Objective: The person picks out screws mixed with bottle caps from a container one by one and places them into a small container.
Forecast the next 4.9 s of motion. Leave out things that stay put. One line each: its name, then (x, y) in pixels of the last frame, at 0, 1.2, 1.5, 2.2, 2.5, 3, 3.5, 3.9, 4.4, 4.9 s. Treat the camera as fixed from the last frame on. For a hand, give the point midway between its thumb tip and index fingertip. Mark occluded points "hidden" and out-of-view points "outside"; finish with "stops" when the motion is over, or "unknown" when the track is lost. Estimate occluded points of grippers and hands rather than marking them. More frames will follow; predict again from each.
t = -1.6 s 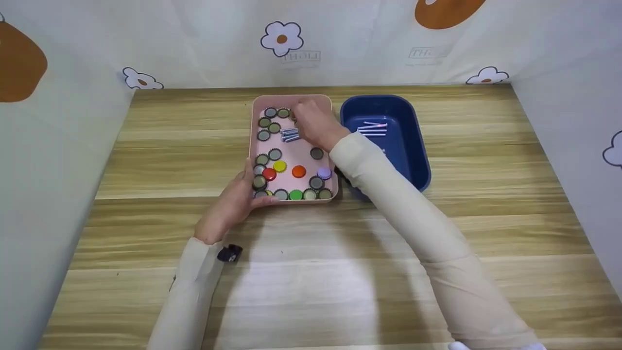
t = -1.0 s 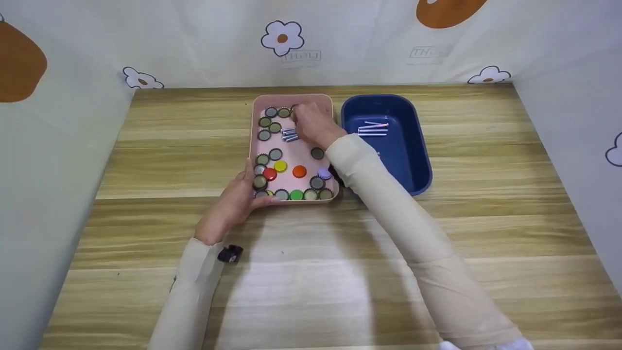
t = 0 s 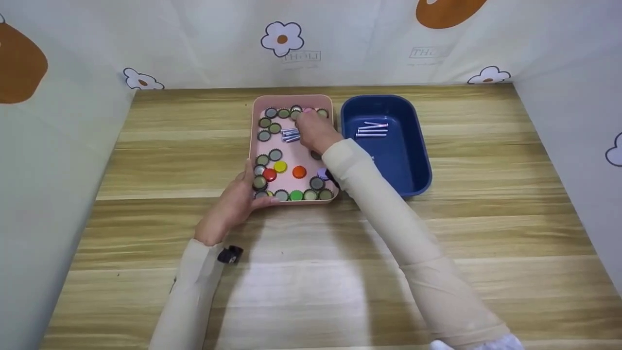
silver screw: (293, 139) (293, 140) (292, 140) (295, 138) (302, 138) (317, 138) (326, 140) (337, 139) (349, 136) (360, 136)
right hand: (297, 136) (296, 140) (295, 141) (294, 137) (301, 142) (318, 143) (330, 144) (344, 143) (355, 140) (365, 140)

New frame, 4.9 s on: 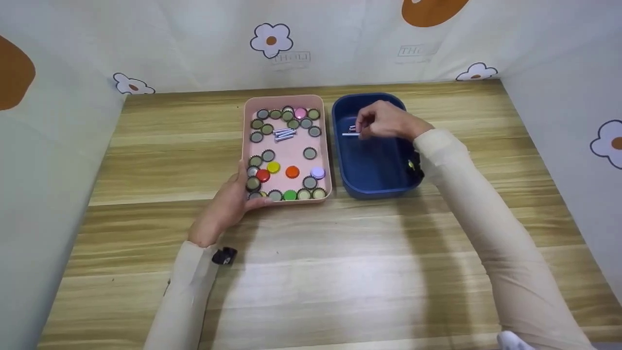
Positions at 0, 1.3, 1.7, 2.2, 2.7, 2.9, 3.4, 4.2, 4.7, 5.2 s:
right hand: (357, 138) (366, 140) (365, 141) (362, 138) (353, 134) (350, 136) (339, 136) (327, 132) (300, 123) (297, 122)

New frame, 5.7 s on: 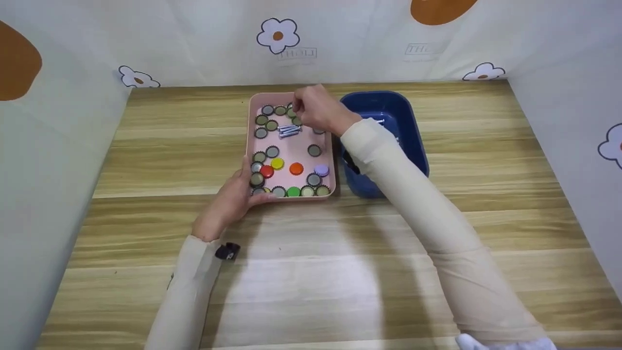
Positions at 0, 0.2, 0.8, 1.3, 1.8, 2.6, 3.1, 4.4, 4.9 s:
right hand: (292, 117) (287, 116) (276, 121) (285, 118) (293, 121) (296, 131) (294, 132) (299, 127) (300, 122)

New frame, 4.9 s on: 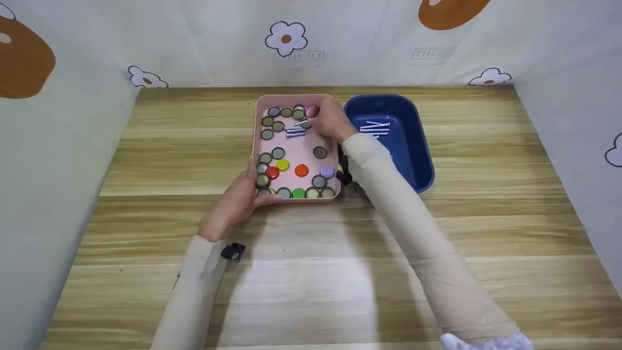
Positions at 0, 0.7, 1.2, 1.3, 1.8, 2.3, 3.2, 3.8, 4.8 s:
silver screw: (302, 122) (311, 119) (319, 126) (321, 127) (332, 127) (349, 122) (370, 138) (370, 143) (368, 146)
right hand: (307, 124) (316, 122) (324, 128) (326, 128) (338, 128) (356, 125) (378, 139) (378, 145) (379, 145)

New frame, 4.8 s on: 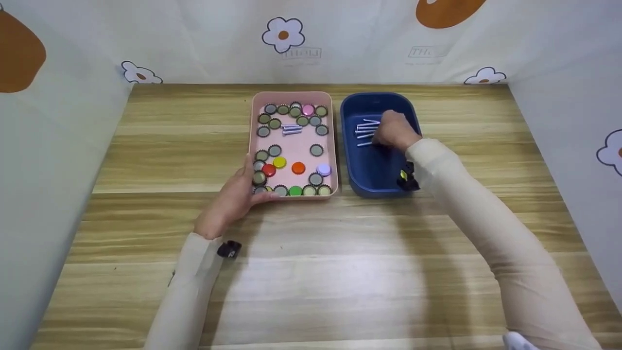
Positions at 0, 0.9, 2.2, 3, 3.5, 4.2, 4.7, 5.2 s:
right hand: (375, 142) (360, 141) (317, 125) (303, 125) (298, 129) stops

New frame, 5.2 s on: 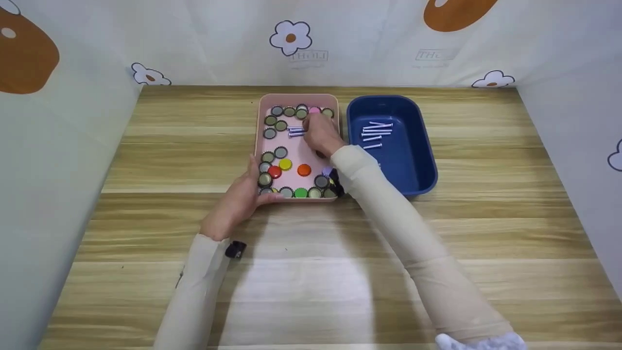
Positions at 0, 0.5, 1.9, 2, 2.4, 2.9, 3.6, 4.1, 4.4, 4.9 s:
silver screw: (297, 135) (297, 135) (297, 137) (297, 137) (297, 137) (300, 134) (310, 127) (322, 124) (334, 126) (350, 129)
right hand: (303, 135) (303, 136) (303, 137) (303, 137) (303, 137) (307, 130) (315, 129) (326, 128) (337, 129) (355, 133)

